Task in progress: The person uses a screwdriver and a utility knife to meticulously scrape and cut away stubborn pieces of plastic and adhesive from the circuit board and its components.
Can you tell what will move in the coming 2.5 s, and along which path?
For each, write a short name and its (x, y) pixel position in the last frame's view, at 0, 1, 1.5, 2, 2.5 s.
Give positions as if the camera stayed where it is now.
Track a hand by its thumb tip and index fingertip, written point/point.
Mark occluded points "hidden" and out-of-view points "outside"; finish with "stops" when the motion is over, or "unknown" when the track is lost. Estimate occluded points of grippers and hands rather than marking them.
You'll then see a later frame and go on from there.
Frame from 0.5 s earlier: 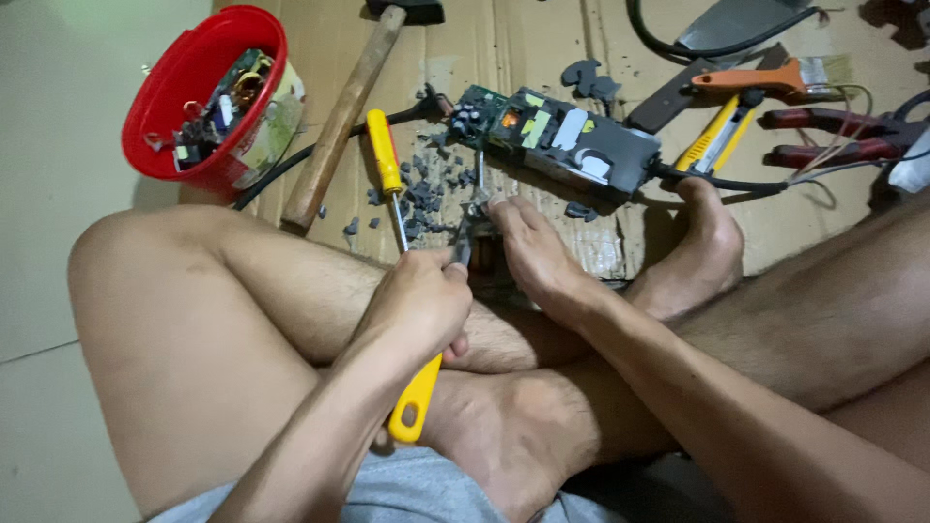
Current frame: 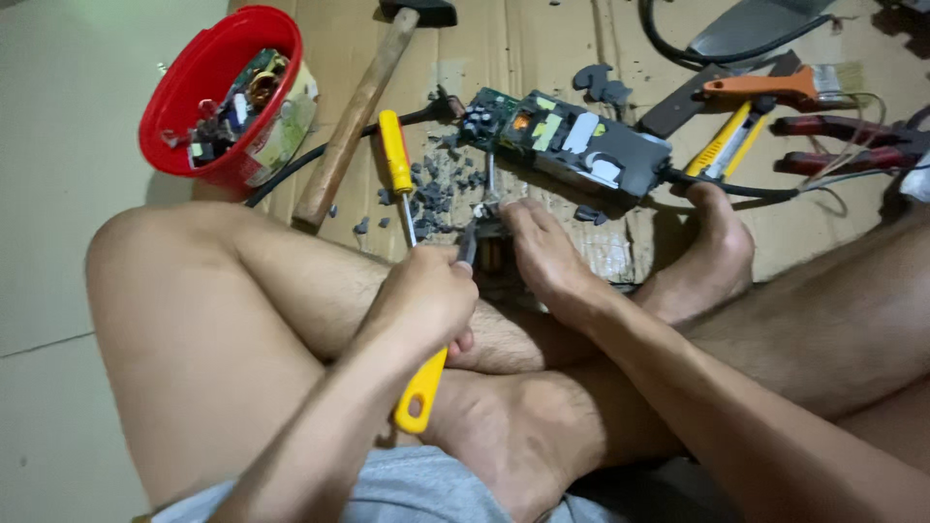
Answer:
yellow-handled scraper knife: (432, 360) (442, 354) (458, 346) (442, 340) (500, 220)
small circuit component with metal bracket: (490, 224) (500, 226) (506, 222) (543, 192) (561, 194)
left hand: (469, 271)/(488, 296) (499, 264)/(505, 270) (505, 255)/(524, 273) (493, 238)/(502, 243) (483, 230)/(509, 205)
right hand: (495, 202)/(496, 206) (504, 197)/(506, 211) (521, 191)/(515, 200) (549, 175)/(554, 164) (560, 195)/(557, 176)

